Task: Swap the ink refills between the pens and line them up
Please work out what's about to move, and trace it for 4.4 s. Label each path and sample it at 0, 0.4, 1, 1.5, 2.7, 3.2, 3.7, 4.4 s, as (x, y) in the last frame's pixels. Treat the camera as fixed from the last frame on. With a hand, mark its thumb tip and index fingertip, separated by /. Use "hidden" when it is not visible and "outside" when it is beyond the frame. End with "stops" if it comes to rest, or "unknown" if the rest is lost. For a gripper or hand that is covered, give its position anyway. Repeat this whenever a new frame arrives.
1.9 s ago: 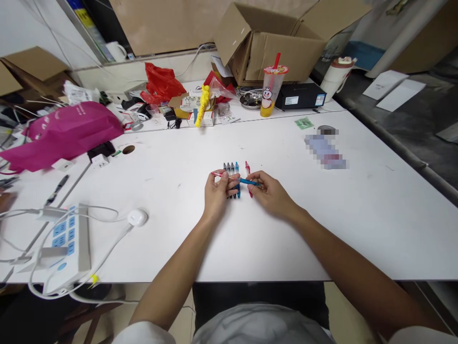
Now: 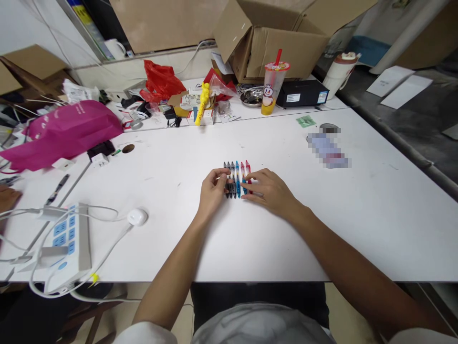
blue pen: (238, 180) (238, 180) (243, 176) (232, 174) (236, 177) (236, 178) (236, 179) (218, 173)
left hand: (226, 174)/(229, 173) (227, 174)/(230, 174) (227, 173)/(229, 174) (221, 165)/(225, 169) (226, 168)/(226, 174) (226, 168)/(227, 174) (217, 167)/(224, 175) (209, 164)/(212, 171)
right hand: (243, 197)/(239, 189) (241, 199)/(238, 185) (246, 183)/(239, 178) (255, 184)/(247, 178) (249, 183)/(247, 173) (248, 183)/(246, 175) (249, 184)/(246, 180) (258, 175)/(253, 171)

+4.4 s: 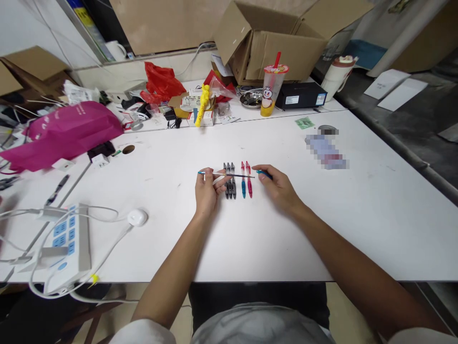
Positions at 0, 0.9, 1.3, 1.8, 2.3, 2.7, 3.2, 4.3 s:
blue pen: (218, 174) (219, 174) (224, 172) (221, 162) (232, 165) (243, 167) (242, 169) (237, 187)
left hand: (209, 165)/(212, 172) (211, 165)/(214, 169) (215, 165)/(218, 171) (221, 166)/(222, 172) (229, 167)/(229, 172) (228, 166)/(226, 173) (228, 167)/(225, 172) (238, 166)/(231, 160)
right hand: (257, 176)/(252, 172) (259, 170)/(259, 182) (256, 173)/(253, 179) (249, 183)/(245, 180) (251, 183)/(249, 180) (250, 183)/(248, 183) (249, 185)/(248, 189) (247, 195)/(241, 177)

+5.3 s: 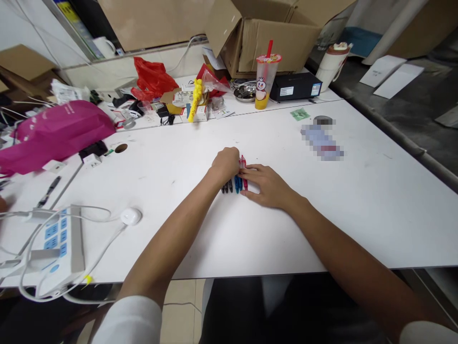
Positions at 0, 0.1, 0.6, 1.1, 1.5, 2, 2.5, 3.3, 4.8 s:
black pen: (231, 184) (231, 184) (231, 184) (227, 173) (230, 158) (220, 170) (239, 154) (233, 168) (231, 164)
left hand: (240, 164)/(233, 161) (242, 162)/(233, 161) (226, 160)/(230, 156) (225, 181)/(229, 173) (222, 171)/(223, 164) (217, 162)/(217, 165) (233, 180)/(235, 169) (239, 194)/(244, 175) (230, 171)/(232, 161)
right hand: (243, 192)/(234, 178) (243, 192)/(235, 179) (238, 192)/(232, 175) (231, 187)/(224, 184) (246, 173)/(239, 167) (240, 176)/(236, 184) (258, 162)/(254, 172) (242, 194)/(240, 173) (253, 167)/(250, 177)

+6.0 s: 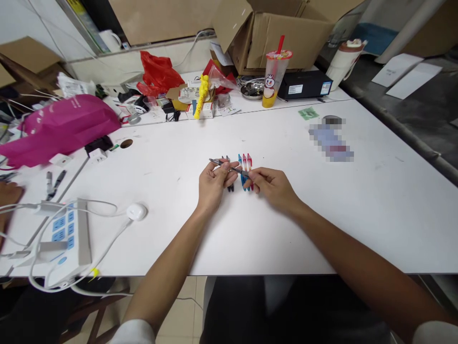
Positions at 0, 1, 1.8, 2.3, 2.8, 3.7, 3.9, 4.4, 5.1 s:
black pen: (230, 167) (233, 170) (213, 165) (218, 166) (221, 166) (233, 171) stops
left hand: (230, 161)/(227, 163) (229, 161)/(229, 168) (205, 156)/(208, 163) (214, 157)/(215, 164) (219, 158)/(218, 164) (228, 161)/(224, 167) (233, 163)/(228, 168) (233, 164)/(225, 166) (234, 164)/(226, 165)
right hand: (247, 176)/(245, 181) (249, 175)/(247, 170) (264, 165)/(265, 162) (256, 168)/(256, 174) (255, 169)/(255, 174) (250, 179)/(245, 172) (250, 178)/(247, 173) (249, 177)/(250, 179) (249, 176)/(250, 186)

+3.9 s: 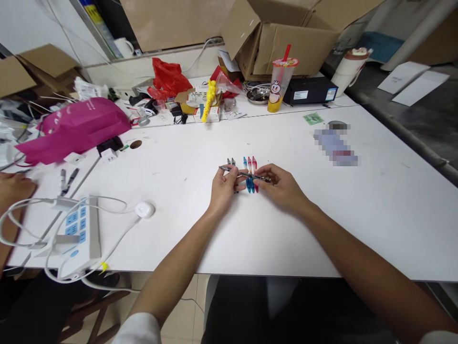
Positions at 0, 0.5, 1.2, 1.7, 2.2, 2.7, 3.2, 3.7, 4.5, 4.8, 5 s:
black pen: (243, 174) (241, 172) (241, 174) (238, 173) (236, 172) (234, 178) (240, 176) stops
left hand: (239, 164)/(234, 169) (239, 166)/(231, 168) (240, 166)/(232, 166) (239, 166)/(229, 164) (240, 167)/(228, 158) (234, 165)/(224, 157) (234, 168)/(228, 158) (233, 180)/(241, 175) stops
right hand: (255, 180)/(252, 175) (254, 179)/(255, 181) (255, 177)/(255, 188) (251, 181)/(253, 190) (248, 186)/(253, 200) (258, 179)/(251, 177) (243, 200)/(235, 188) (242, 190)/(237, 182) (319, 141)/(331, 131) unknown

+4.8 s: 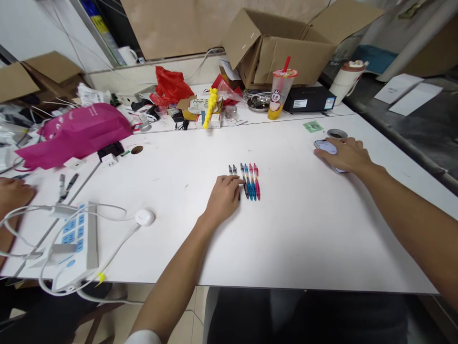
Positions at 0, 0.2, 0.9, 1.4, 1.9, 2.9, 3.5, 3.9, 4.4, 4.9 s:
black pen: (236, 177) (236, 177) (236, 177) (236, 177) (234, 186) (242, 181) (241, 178) (243, 180) (225, 176) (225, 175)
left hand: (238, 188)/(246, 184) (238, 188)/(245, 184) (238, 188)/(246, 184) (229, 186)/(238, 176) (231, 188)/(236, 173) (234, 170)/(233, 174) (233, 169)/(230, 174) (236, 170)/(232, 175) (217, 165)/(217, 173) (218, 165)/(217, 172)

